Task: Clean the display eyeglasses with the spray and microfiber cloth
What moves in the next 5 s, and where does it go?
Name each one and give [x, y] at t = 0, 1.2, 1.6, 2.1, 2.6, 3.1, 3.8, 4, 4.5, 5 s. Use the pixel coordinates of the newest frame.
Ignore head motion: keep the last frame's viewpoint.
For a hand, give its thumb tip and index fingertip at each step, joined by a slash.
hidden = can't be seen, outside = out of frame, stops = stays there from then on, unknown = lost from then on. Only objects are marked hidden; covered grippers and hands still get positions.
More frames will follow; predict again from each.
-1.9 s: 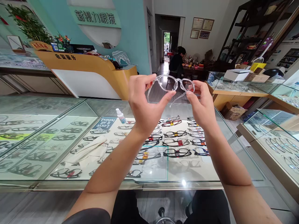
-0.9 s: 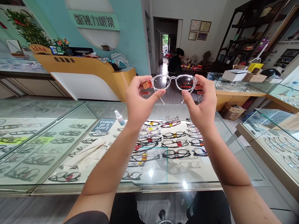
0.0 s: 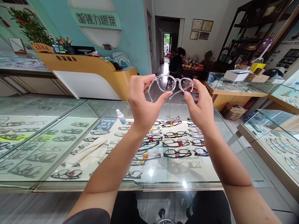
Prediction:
clear-framed eyeglasses: [175, 85] [173, 84] [172, 83] [175, 84] [172, 83] [171, 84] [178, 94] [179, 95] [181, 94] [176, 92]
left hand: [173, 92]/[158, 79] [168, 92]/[148, 77] [170, 92]/[149, 77] [171, 94]/[152, 79] [167, 95]/[143, 74] [166, 95]/[146, 72] [177, 106]/[169, 82] [178, 106]/[172, 85] [180, 105]/[171, 77] [183, 98]/[180, 103]
right hand: [185, 94]/[190, 79] [181, 95]/[189, 76] [183, 95]/[192, 74] [185, 95]/[194, 73] [198, 90]/[193, 72] [196, 89]/[185, 79] [181, 100]/[181, 100] [180, 101]/[180, 102] [181, 100]/[179, 101] [179, 97]/[177, 99]

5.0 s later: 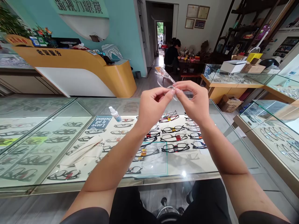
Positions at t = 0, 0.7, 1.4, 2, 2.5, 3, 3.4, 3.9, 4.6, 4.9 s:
clear-framed eyeglasses: [167, 81] [177, 98] [173, 115] [169, 114] stops
dark red eyeglasses with yellow tag: [169, 117] [169, 117] [169, 117] [174, 118] [174, 117] [176, 104] [175, 73] [177, 71] [169, 82] [169, 82]
left hand: [178, 90]/[175, 96] [173, 100]/[172, 102] [171, 120]/[171, 122] [168, 118]/[171, 120] [169, 120]/[169, 124] [172, 109]/[174, 110] [172, 93]/[174, 82] [181, 100]/[178, 79] [172, 85]/[169, 88] [170, 87]/[166, 90]
right hand: [173, 89]/[172, 91] [203, 94]/[197, 98] [207, 97]/[205, 108] [202, 99]/[203, 109] [201, 100]/[203, 110] [197, 101]/[200, 111] [172, 87]/[175, 93] [171, 86]/[175, 91] [175, 91]/[179, 96] [199, 73]/[197, 74]

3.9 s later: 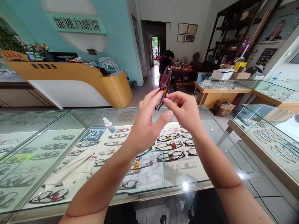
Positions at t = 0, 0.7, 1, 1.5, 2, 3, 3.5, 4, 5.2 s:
dark red eyeglasses with yellow tag: [164, 87] [159, 95] [160, 95] [160, 94] [160, 94] [153, 93] [163, 93] [183, 112] [164, 129]
small spray bottle: [109, 125] [109, 125] [109, 125] [109, 125] [109, 125] [109, 125] [109, 125] hidden [137, 134]
left hand: [171, 111]/[168, 92] [162, 97]/[160, 99] [161, 99]/[158, 101] [163, 100]/[160, 101] [163, 100]/[159, 102] [159, 95]/[156, 96] [156, 97]/[153, 94] unknown
right hand: [161, 98]/[166, 102] [165, 102]/[170, 106] [186, 86]/[184, 86] [169, 103]/[160, 95] [166, 102]/[162, 95] [162, 107]/[165, 100] [159, 110]/[158, 98] [179, 115]/[178, 112] [166, 133]/[160, 136]

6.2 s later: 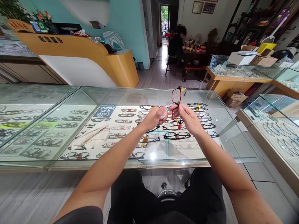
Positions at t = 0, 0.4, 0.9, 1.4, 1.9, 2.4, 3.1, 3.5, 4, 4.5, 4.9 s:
dark red eyeglasses with yellow tag: [177, 104] [179, 103] [181, 103] [181, 103] [182, 102] [183, 103] [183, 105] [185, 104] [182, 103] [177, 108] [175, 109]
small spray bottle: [163, 115] [168, 118] [129, 93] [129, 99] [131, 101] stops
cream microfiber cloth: [92, 135] [92, 135] [92, 135] [92, 135] [92, 135] [99, 128] [89, 119] [131, 100] [179, 98] [177, 104] [175, 105]
left hand: [168, 107]/[162, 121] [173, 113]/[164, 125] [134, 90]/[131, 92] [133, 100]/[131, 99] [129, 96]/[120, 90] [106, 131]/[99, 127] [85, 110]/[80, 114] [120, 84]/[120, 81] [174, 96]/[165, 98] [169, 99]/[171, 105] [177, 104]/[169, 102]
right hand: [179, 107]/[170, 111] [181, 105]/[172, 108] [183, 104]/[175, 107] [184, 103]/[175, 107] [185, 103]/[176, 106] [186, 104]/[176, 107] [185, 105]/[176, 109] [188, 105]/[178, 108] [185, 103]/[176, 109] [178, 108]/[172, 115] [176, 111]/[171, 119]

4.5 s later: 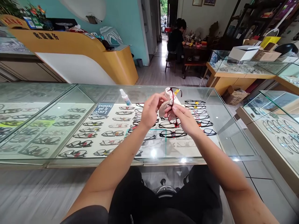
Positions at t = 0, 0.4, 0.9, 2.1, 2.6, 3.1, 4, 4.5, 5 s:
dark red eyeglasses with yellow tag: [171, 106] [169, 107] [167, 109] [170, 109] [171, 109] [170, 110] [171, 110] [169, 108] [178, 66]
left hand: [162, 96]/[165, 102] [170, 101]/[163, 99] [171, 105]/[167, 105] [173, 106]/[170, 105] [166, 102]/[168, 104] [171, 105]/[169, 106] [168, 99]/[169, 106] [169, 98]/[167, 101] [182, 49]/[174, 50]
right hand: [171, 106]/[166, 113] [169, 109]/[165, 117] [168, 111]/[164, 121] [172, 110]/[168, 120] [174, 109]/[168, 118] [170, 112]/[168, 123] [172, 110]/[169, 121] [170, 111]/[167, 120] [175, 60]/[172, 81]

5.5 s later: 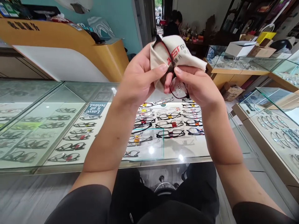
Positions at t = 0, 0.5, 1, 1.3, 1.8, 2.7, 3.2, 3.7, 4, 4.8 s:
dark red eyeglasses with yellow tag: [171, 70] [174, 86] [169, 101] [168, 102] [165, 106] [168, 122] [168, 97] [175, 99] stops
cream microfiber cloth: [173, 57] [175, 75] [169, 97] [171, 96] [167, 99] [162, 136] [165, 117] [171, 118] [172, 119] [174, 117]
left hand: [167, 47]/[168, 54] [170, 61]/[170, 74] [171, 98]/[166, 98] [170, 98]/[167, 98] [160, 87]/[165, 100] [168, 126]/[160, 124] [171, 110]/[170, 107] [174, 113]/[175, 111] [177, 113]/[177, 109] [175, 105]/[173, 110]
right hand: [170, 64]/[167, 82] [172, 83]/[167, 93] [168, 105]/[165, 114] [169, 105]/[164, 113] [166, 107]/[162, 115] [177, 122]/[175, 129] [173, 96]/[170, 97] [175, 101]/[174, 100] [175, 101]/[172, 102] [174, 103]/[172, 104]

